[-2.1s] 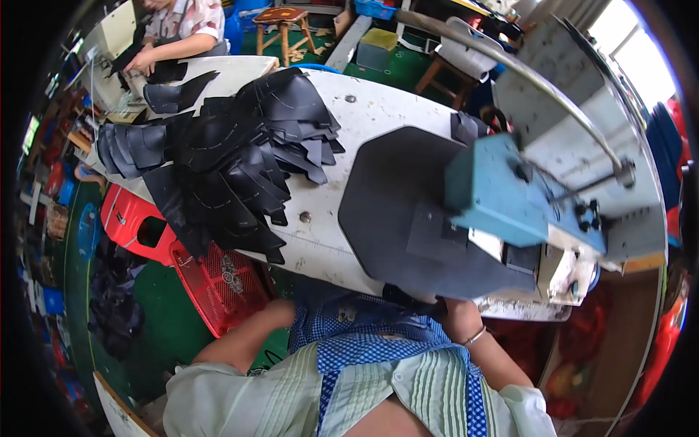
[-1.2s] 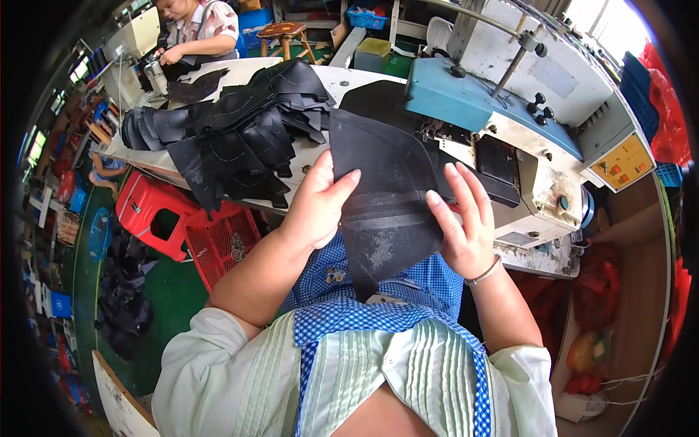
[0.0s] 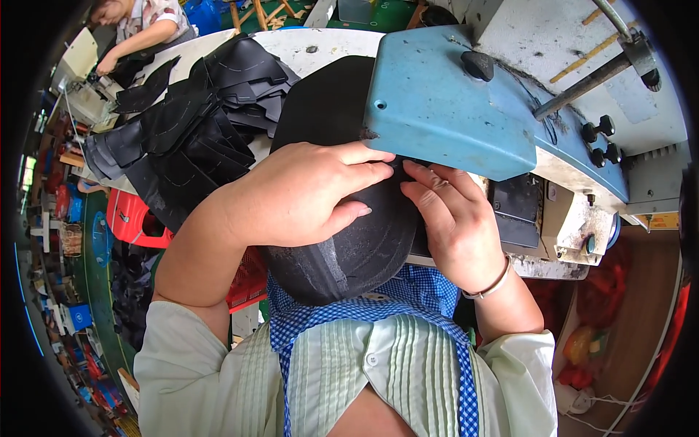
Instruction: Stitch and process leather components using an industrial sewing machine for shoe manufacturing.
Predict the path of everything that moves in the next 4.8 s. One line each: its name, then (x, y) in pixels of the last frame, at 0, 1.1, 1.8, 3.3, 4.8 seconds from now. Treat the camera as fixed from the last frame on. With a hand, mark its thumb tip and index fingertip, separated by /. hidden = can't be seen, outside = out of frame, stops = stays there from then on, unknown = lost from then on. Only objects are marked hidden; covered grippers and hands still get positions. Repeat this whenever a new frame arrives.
black leather shoe piece: (349, 238) (358, 222) (355, 215) (358, 221) (355, 191)
left hand: (354, 211)/(384, 175) (354, 187)/(382, 163) (353, 181)/(384, 159) (357, 183)/(392, 163) (368, 191)/(390, 166)

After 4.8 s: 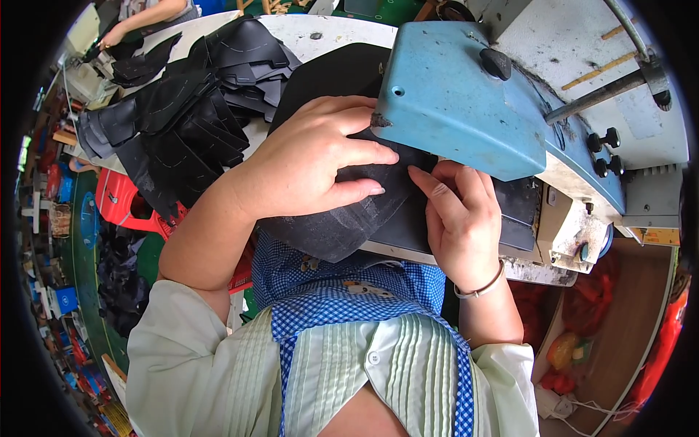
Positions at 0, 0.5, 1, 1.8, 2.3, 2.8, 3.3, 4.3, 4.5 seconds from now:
black leather shoe piece: (355, 180) (357, 171) (355, 173) (349, 165) (338, 153) (341, 130) (330, 191) (313, 188) (331, 223)
left hand: (368, 181)/(393, 158) (374, 185)/(388, 152) (379, 176)/(394, 152) (395, 189)/(394, 158) (400, 187)/(408, 134) (398, 160)/(401, 109) (330, 194)/(347, 167) (213, 74)/(215, 84) (262, 185)/(255, 192)
right hand: (435, 197)/(417, 169) (431, 195)/(418, 168) (431, 193)/(420, 170) (432, 193)/(421, 164) (430, 194)/(419, 163) (440, 195)/(417, 162) (384, 277)/(359, 199) (374, 249)/(345, 214) (351, 273)/(316, 262)

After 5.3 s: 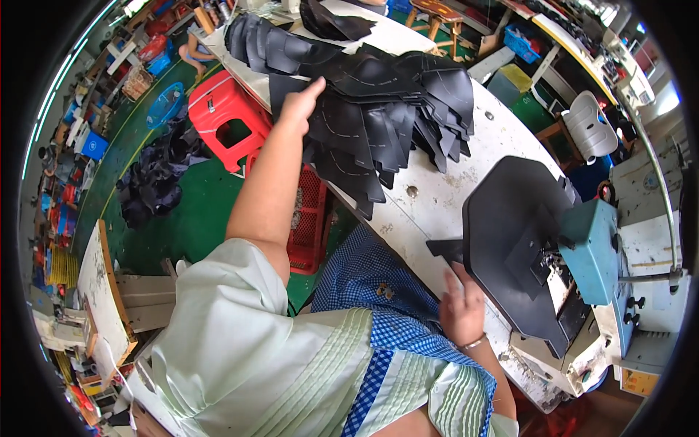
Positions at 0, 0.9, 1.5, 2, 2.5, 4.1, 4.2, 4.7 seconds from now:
stack of black leather pieces: (355, 126) (378, 74) (420, 167) (408, 153) (407, 142) (465, 148) stops
black leather shoe piece: hidden hidden hidden (382, 79) (357, 16) (472, 291) (472, 291) (478, 289)
left hand: (318, 78)/(308, 94) (361, 70)/(361, 53) (426, 178)/(437, 140) (382, 104)/(357, 57) (323, 10)/(326, 0) (481, 274)/(515, 262) (485, 266)/(512, 259) (496, 280)/(521, 259)
right hand: (450, 296)/(446, 270) (418, 88)/(425, 70) (455, 203)/(470, 189) (394, 172)/(410, 145) (394, 177)/(416, 147) (519, 296)/(528, 280) (520, 296)/(531, 275) (522, 297)/(536, 267)

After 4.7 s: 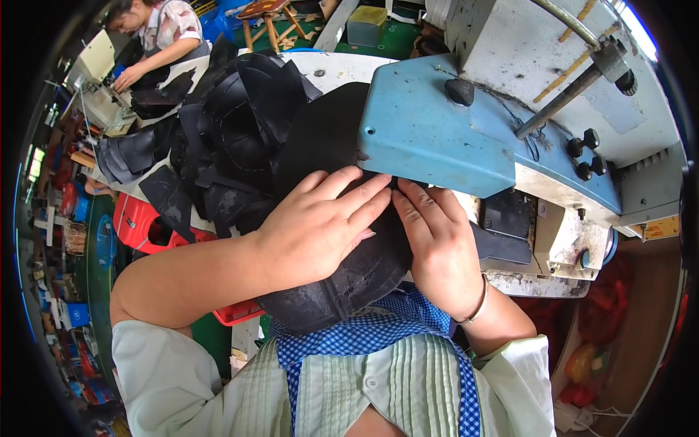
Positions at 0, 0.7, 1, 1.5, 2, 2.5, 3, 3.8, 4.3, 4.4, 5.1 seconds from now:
black leather shoe piece: (344, 257) (345, 248) (340, 244) (337, 239) (342, 224) (344, 214) (348, 208) (350, 207) (349, 203) (348, 204) (345, 194)
left hand: (366, 234)/(382, 194) (352, 208)/(385, 178) (355, 199)/(384, 174) (351, 200)/(386, 181) (364, 228)/(389, 183) (368, 216)/(390, 176) (367, 211)/(385, 190) (368, 218)/(382, 184) (377, 215)/(388, 194) (380, 218)/(388, 196) (392, 223)/(390, 178)
right hand: (412, 231)/(401, 192) (417, 230)/(402, 197) (418, 229)/(401, 198) (425, 226)/(405, 197) stops

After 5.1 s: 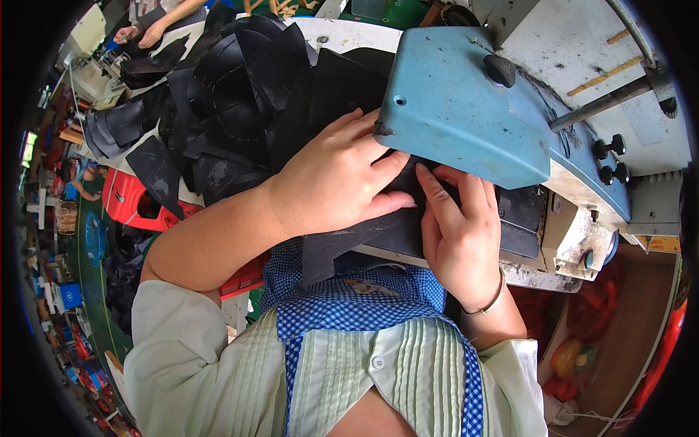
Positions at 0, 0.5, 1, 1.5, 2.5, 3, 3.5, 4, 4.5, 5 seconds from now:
black leather shoe piece: (349, 169) (347, 157) (339, 122) (342, 200) (379, 194) (356, 208) hidden hidden hidden hidden
black leather shoe piece: hidden hidden hidden hidden hidden hidden (255, 105) (263, 192) (361, 218) (368, 214)
left hand: (400, 205)/(402, 155) (401, 191)/(407, 138) (390, 147)/(393, 95) (316, 99)/(310, 72) (219, 436)/(227, 423) (213, 171)/(190, 143) (247, 145)/(242, 131) (236, 146)/(250, 135) (337, 240)/(349, 209) (366, 220)/(389, 173)
right hand: (440, 204)/(424, 164) (433, 209)/(422, 166) (434, 210)/(426, 168) (404, 256)/(373, 191) (421, 206)/(416, 191) (398, 246)/(382, 234) (241, 199)/(211, 162) (266, 293)/(234, 264) (392, 264)/(392, 204) (422, 219)/(412, 180)

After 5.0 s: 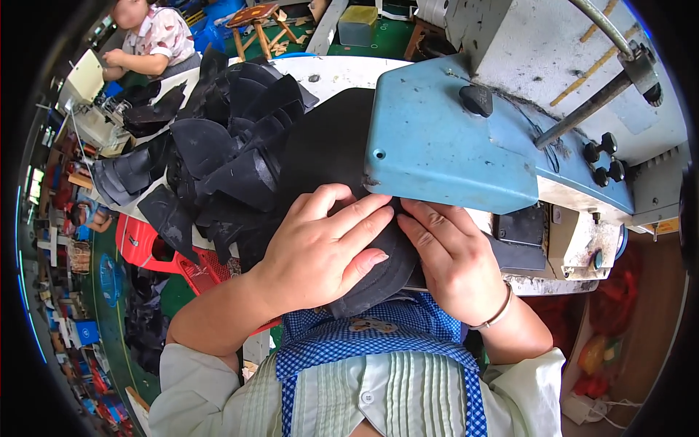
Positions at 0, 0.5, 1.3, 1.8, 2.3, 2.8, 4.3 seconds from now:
black leather shoe piece: (371, 251) (381, 252) (379, 248) (371, 244) (363, 231) (354, 220) (346, 207)
left hand: (370, 257)/(387, 210) (384, 255)/(392, 203) (379, 247)/(390, 197) (375, 230)/(388, 198) (369, 230)/(384, 192) (366, 226)/(378, 193) (401, 236)/(399, 194)
right hand: (424, 250)/(409, 214) (424, 249)/(410, 209) (430, 254)/(417, 219) (429, 252)/(417, 215) (431, 245)/(418, 215) (434, 240)/(418, 217) (436, 231)/(424, 201)

